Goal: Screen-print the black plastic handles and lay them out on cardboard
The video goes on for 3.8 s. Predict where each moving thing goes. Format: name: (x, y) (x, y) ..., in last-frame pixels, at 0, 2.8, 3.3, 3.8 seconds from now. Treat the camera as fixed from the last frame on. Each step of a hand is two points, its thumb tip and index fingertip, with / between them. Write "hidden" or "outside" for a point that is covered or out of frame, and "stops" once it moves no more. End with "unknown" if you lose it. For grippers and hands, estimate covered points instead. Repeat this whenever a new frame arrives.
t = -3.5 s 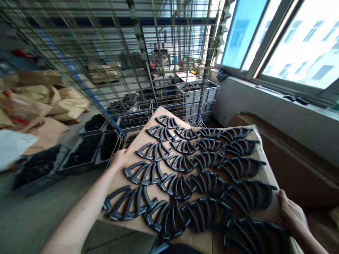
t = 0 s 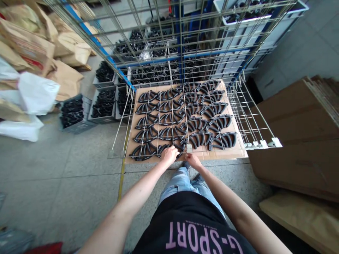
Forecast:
hinged wire rack shelf: (191, 116) (265, 102) (265, 102) hidden
bare taped cardboard sheet: (294, 141) outside outside hidden

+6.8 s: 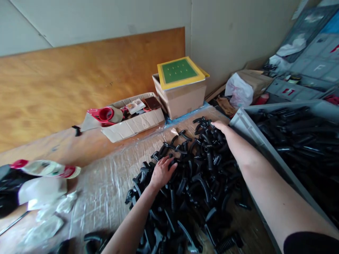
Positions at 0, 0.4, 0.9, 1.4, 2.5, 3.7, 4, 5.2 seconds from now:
pile of black plastic handles: (188, 190) (184, 192) (169, 210) (159, 236) (156, 237) (156, 237) (156, 237) (151, 250)
left hand: (176, 164)/(173, 159) (177, 167)/(175, 164) (149, 206)/(151, 206) outside outside outside outside outside
right hand: (208, 123)/(211, 125) (199, 134)/(204, 136) (173, 164)/(183, 164) outside/(133, 239) outside outside outside unknown

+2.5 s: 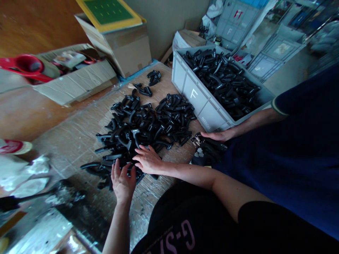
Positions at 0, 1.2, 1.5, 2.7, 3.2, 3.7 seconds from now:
right hand: (136, 165)/(134, 160) (134, 162)/(132, 159) (138, 146)/(136, 145) unknown

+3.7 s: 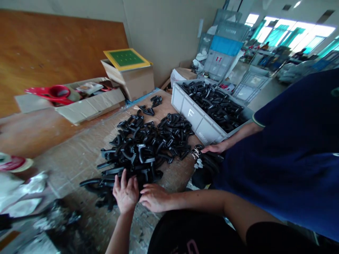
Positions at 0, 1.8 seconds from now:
pile of black plastic handles: (140, 152) (148, 152)
left hand: (136, 180)/(136, 175) (163, 125)/(159, 122)
right hand: (143, 203)/(142, 207) (171, 128)/(177, 125)

